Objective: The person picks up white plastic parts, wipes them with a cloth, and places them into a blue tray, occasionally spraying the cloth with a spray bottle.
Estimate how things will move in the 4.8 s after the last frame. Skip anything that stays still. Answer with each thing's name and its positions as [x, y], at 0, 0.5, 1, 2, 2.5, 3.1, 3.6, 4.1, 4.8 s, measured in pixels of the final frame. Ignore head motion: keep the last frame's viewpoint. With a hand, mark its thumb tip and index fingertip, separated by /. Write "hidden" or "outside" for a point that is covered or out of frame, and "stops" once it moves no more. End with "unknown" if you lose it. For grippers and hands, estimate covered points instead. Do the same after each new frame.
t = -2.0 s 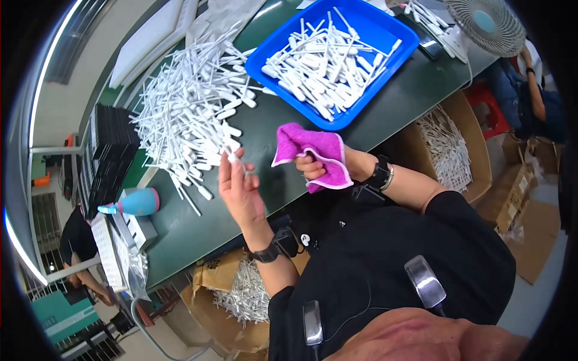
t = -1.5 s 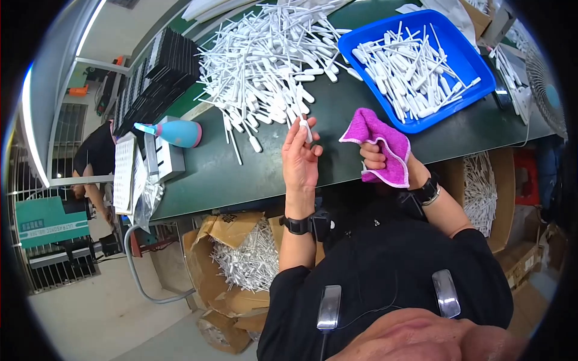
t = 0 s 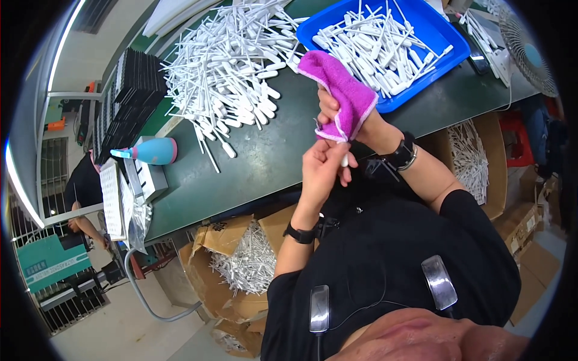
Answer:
magenta cloth: [341, 93] [337, 136] [365, 137] [353, 122] [351, 106] [329, 117] [343, 135] [361, 127] [361, 127]
white plastic stick part: [344, 155] [285, 107] hidden hidden hidden hidden hidden hidden hidden
white plastic stick part: [222, 141] [222, 141] [222, 141] [250, 136] [263, 123] [302, 84] [290, 107] hidden hidden
white plastic stick part: [209, 153] [209, 153] [209, 153] [209, 153] [209, 153] [209, 153] [209, 153] [209, 153] [189, 138]
left hand: [340, 142]/[341, 138] [283, 111]/[292, 113] [336, 72]/[334, 58] [246, 137]/[253, 130] [271, 134]/[279, 126] [321, 136]/[331, 145] [255, 96]/[274, 99] [281, 69]/[282, 63] [197, 138]/[194, 139]
right hand: [333, 99]/[311, 96] [322, 135]/[309, 134] [340, 128]/[341, 138] [346, 114]/[333, 122] [350, 93]/[328, 89] [311, 127]/[308, 134] [325, 144]/[317, 130] [348, 117]/[346, 132] [349, 118]/[344, 134]

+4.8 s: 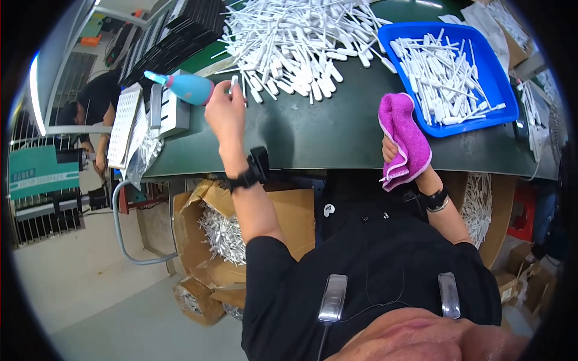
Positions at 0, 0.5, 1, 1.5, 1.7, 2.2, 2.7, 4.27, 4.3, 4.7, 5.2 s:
magenta cloth: [406, 140] [400, 137] [396, 132] [410, 106] [392, 108] [388, 131] [381, 137] [404, 142] stops
white plastic stick part: [234, 86] [302, 90] [304, 106] [381, 160] [379, 143] [368, 94] [353, 95] hidden hidden hidden hidden
white plastic stick part: hidden hidden hidden hidden hidden hidden hidden [285, 94] [289, 92] [307, 94] [309, 98]
left hand: [242, 88]/[238, 88] [300, 98]/[298, 87] [299, 105]/[299, 93] [381, 147]/[382, 147] [378, 140]/[380, 139] [363, 99]/[362, 97] [338, 74]/[347, 78] [273, 101]/[286, 97] [277, 98]/[291, 94] [301, 100]/[318, 102] [303, 107]/[322, 109]
right hand: [399, 127]/[389, 139] [395, 119]/[380, 124] [400, 113]/[384, 103] [400, 93]/[384, 87] [392, 87]/[373, 92] [364, 127]/[367, 99] [364, 141]/[360, 115] [394, 124]/[383, 132] [394, 124]/[383, 132] [394, 125]/[384, 134] [400, 119]/[384, 124]

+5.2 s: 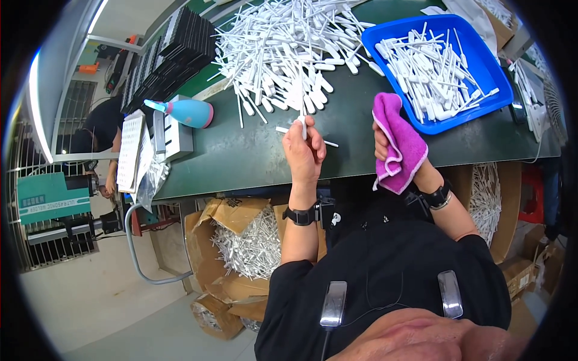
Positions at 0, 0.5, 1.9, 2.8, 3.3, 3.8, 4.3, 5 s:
magenta cloth: [400, 143] [407, 119] [403, 140] [401, 141] [396, 135] [391, 118] [363, 136] [403, 138]
white plastic stick part: [307, 137] [307, 137] [308, 137] [302, 113] [306, 116] [373, 156] hidden hidden
left hand: [297, 121]/[316, 121] [389, 155]/[388, 160] [288, 126]/[292, 116] [298, 120]/[308, 118] [303, 123]/[312, 121] [374, 150]/[381, 150] [325, 104]/[332, 111] [371, 92]/[369, 79]
right hand: [392, 121]/[377, 129] [405, 103]/[385, 96] [399, 127]/[400, 150] [398, 126]/[398, 149] [399, 112]/[382, 111] [384, 110]/[371, 106] [347, 147]/[339, 122] [393, 125]/[381, 133]

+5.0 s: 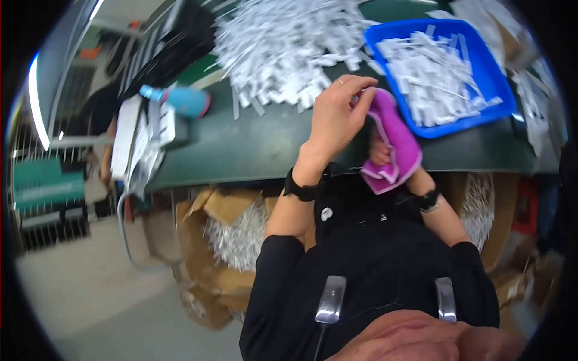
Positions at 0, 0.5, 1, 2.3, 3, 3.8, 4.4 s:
magenta cloth: [396, 142] [388, 143] [387, 143] [403, 119] [377, 154] [397, 144] [397, 153]
white plastic stick part: hidden [235, 91] [238, 106] [379, 156] [332, 109] hidden hidden
white plastic stick part: [246, 105] [246, 105] [246, 105] [246, 105] [246, 105] [245, 108] [246, 129]
left hand: [365, 95]/[364, 81] [241, 98]/[235, 103] [244, 110]/[239, 117] [377, 165]/[379, 176] [317, 92]/[328, 93] [244, 101]/[235, 97] [245, 125]/[240, 111]
right hand: [386, 128]/[374, 135] [382, 131]/[372, 140] [384, 130]/[372, 138] [393, 112]/[372, 98] [362, 179]/[358, 145] [394, 127]/[385, 137] [393, 132]/[380, 140]

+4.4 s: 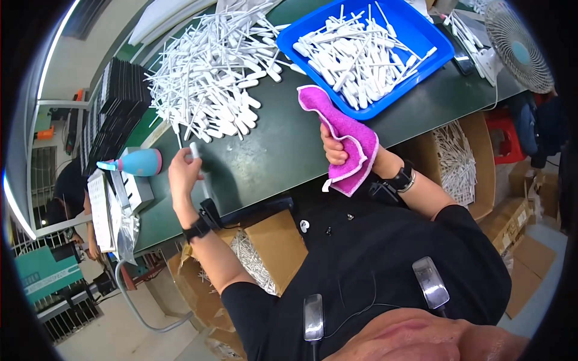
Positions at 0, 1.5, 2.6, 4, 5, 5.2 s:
magenta cloth: [348, 142] [328, 132] [334, 135] [320, 126] [328, 119] [333, 107]
white plastic stick part: [200, 167] [279, 110] [285, 127] [293, 118] [289, 120] hidden
left hand: [199, 162]/[191, 150] [295, 137]/[305, 136] [289, 145]/[298, 165] [298, 147]/[311, 151] [290, 147]/[301, 146] [321, 154]/[327, 163]
right hand: [337, 122]/[326, 134] [316, 130]/[310, 140] [324, 126]/[313, 139] [312, 122]/[290, 114] [317, 121]/[307, 102] [309, 112]/[304, 96]

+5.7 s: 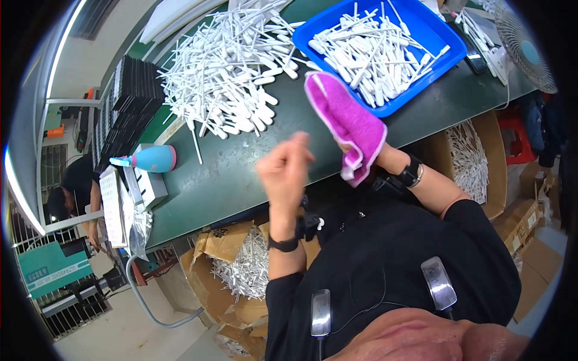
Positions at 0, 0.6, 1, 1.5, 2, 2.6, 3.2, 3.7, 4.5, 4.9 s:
magenta cloth: [349, 125] [337, 135] [350, 126] [349, 126] [350, 130] [349, 126] [349, 112] [337, 138] [365, 133] [359, 127]
white plastic stick part: [194, 142] [194, 142] [194, 142] [182, 133] [246, 135] [259, 139] [345, 171] [292, 115] hidden hidden
left hand: [309, 139]/[314, 152] [287, 55]/[293, 50] [241, 98]/[240, 97] [187, 132]/[184, 138] [251, 135]/[248, 123] [269, 141]/[266, 129] [347, 157]/[352, 164] [292, 121]/[300, 131] [287, 65]/[288, 63] [200, 135]/[196, 133]
right hand: [323, 135]/[316, 109] [324, 145]/[313, 122] [342, 125]/[330, 131] [341, 121]/[332, 131] [336, 122]/[329, 132] [337, 117]/[322, 119] [339, 99]/[321, 99] [320, 148]/[310, 126] [352, 117]/[338, 126] [348, 121]/[334, 129]

